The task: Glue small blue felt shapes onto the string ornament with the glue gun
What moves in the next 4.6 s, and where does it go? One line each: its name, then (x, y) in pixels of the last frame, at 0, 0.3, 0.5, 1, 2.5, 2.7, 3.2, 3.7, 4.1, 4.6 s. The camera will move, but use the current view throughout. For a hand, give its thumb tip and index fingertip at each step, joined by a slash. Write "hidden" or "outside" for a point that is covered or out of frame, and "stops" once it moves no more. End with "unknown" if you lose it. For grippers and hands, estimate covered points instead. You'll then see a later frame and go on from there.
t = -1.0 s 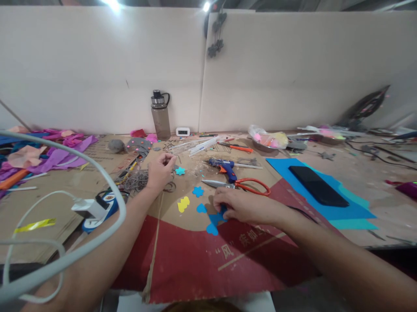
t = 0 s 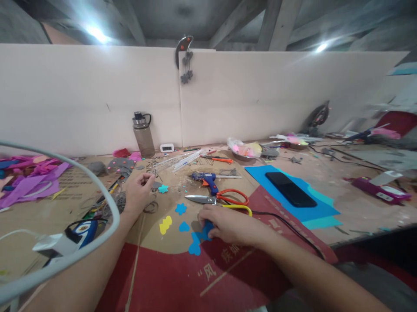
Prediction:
bunch of blue felt scraps: (200, 237) (201, 236) (203, 237) (197, 245) (201, 233) (201, 234) (200, 237) stops
right hand: (212, 236)/(204, 228) (212, 236)/(205, 225) (212, 235)/(204, 230) (203, 248)/(192, 244) (211, 218)/(200, 212) (213, 216)/(205, 219) (207, 230)/(196, 227) (210, 228)/(199, 224) (208, 228)/(197, 222) (208, 236)/(198, 227)

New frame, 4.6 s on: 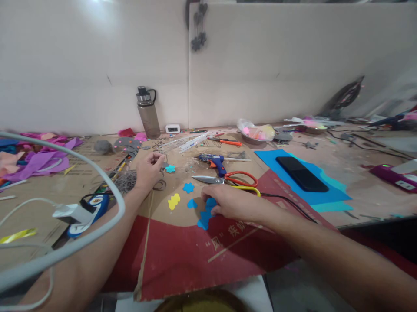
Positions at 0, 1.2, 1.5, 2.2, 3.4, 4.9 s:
bunch of blue felt scraps: (207, 213) (204, 220) (203, 220) (203, 221) (201, 221) (190, 206)
right hand: (215, 213)/(205, 204) (221, 209)/(206, 209) (211, 222)/(199, 222) (210, 223)/(206, 215) (206, 230)/(201, 222) (196, 211)/(186, 204)

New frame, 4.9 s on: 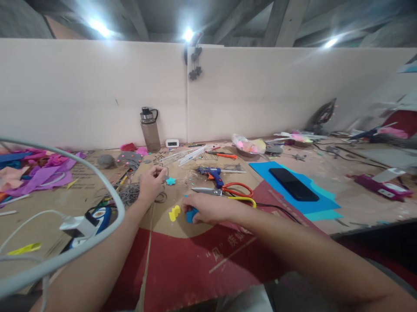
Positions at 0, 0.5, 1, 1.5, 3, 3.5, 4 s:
bunch of blue felt scraps: (192, 215) (192, 215) (196, 212) (196, 212) (220, 155) (225, 162) (225, 162)
right hand: (197, 222)/(187, 215) (195, 223)/(193, 217) (199, 221)/(189, 209) (201, 221)/(190, 210) (219, 160)/(220, 159) unknown

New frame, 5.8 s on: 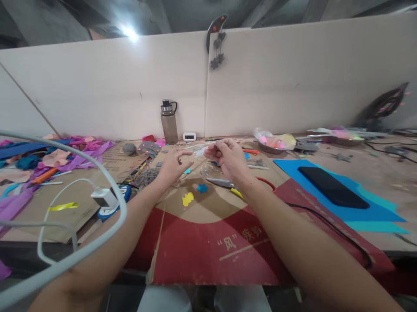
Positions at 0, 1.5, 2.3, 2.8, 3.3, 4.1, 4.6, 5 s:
blue felt flower: (203, 188) (204, 189) (199, 174) (199, 169) (197, 168) (195, 163) (197, 165) (192, 164)
thin grey ornament string: (202, 153) (202, 166) (196, 165) (202, 163) (201, 162) stops
left hand: (193, 160)/(193, 156) (203, 192)/(203, 187) (201, 176)/(201, 164) (202, 168)/(199, 169) (197, 166)/(195, 168) (199, 164)/(196, 163) (200, 164)/(198, 166) (196, 163)/(195, 161)
right hand: (216, 141)/(220, 145) (205, 164)/(201, 166) (199, 171)/(195, 169) (200, 165)/(203, 160) (202, 164)/(203, 159) (204, 159)/(204, 162) stops

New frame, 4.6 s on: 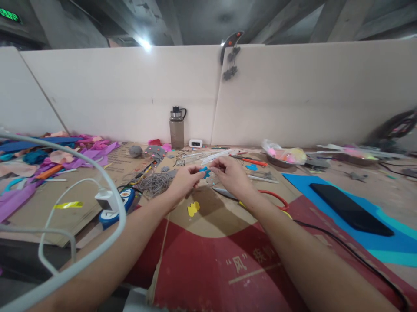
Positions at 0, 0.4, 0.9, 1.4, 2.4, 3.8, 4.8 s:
blue hot glue gun: hidden hidden (243, 179) (243, 179) (235, 170) (223, 154) (224, 153)
blue felt flower: (205, 172) (200, 171) (201, 175) (196, 172) (194, 174) (187, 171) (187, 171)
thin grey ornament string: (209, 169) (208, 167) (206, 168) (201, 167) (200, 170) (195, 162) (195, 161)
left hand: (208, 172)/(206, 174) (205, 170)/(203, 168) (209, 169)/(209, 171) (202, 164)/(201, 166) (202, 166)/(199, 169) (198, 162)/(195, 166) (198, 161)/(195, 165)
right hand: (212, 168)/(211, 170) (213, 165)/(214, 169) (208, 166)/(209, 168) (206, 168)/(198, 168) (239, 178)/(241, 179) (221, 166)/(221, 162) (221, 165)/(220, 161)

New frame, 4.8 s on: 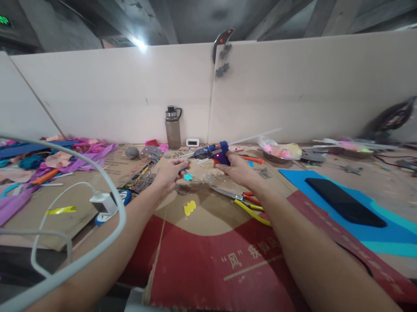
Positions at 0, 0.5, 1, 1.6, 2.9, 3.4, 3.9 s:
blue hot glue gun: (217, 152) (220, 150) (225, 161) hidden hidden hidden hidden
blue felt flower: (182, 172) (182, 172) (184, 173) (192, 179) (191, 173) (195, 175) (196, 169)
thin grey ornament string: (190, 161) (190, 161) (194, 165) (202, 172) (199, 165) (204, 164) (201, 166)
left hand: (193, 161)/(189, 165) (193, 161)/(189, 164) (197, 163)/(193, 167) (204, 171)/(199, 177) (201, 164)/(199, 167) (204, 168)/(205, 163) (203, 174)/(203, 154)
right hand: (215, 164)/(215, 159) (217, 163)/(218, 159) (224, 171)/(226, 169) (209, 165)/(204, 161) (204, 162)/(201, 161) (207, 160)/(210, 163) (203, 167)/(204, 168)

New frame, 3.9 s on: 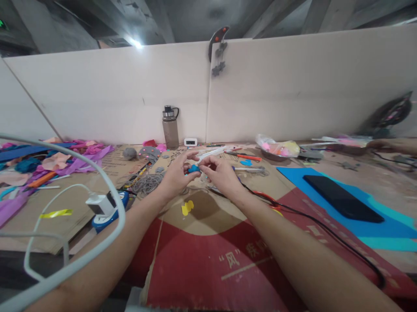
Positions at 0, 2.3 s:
blue felt flower: (194, 169) (186, 164)
thin grey ornament string: (198, 166) (190, 169)
left hand: (200, 174)/(199, 153) (188, 161)/(187, 164)

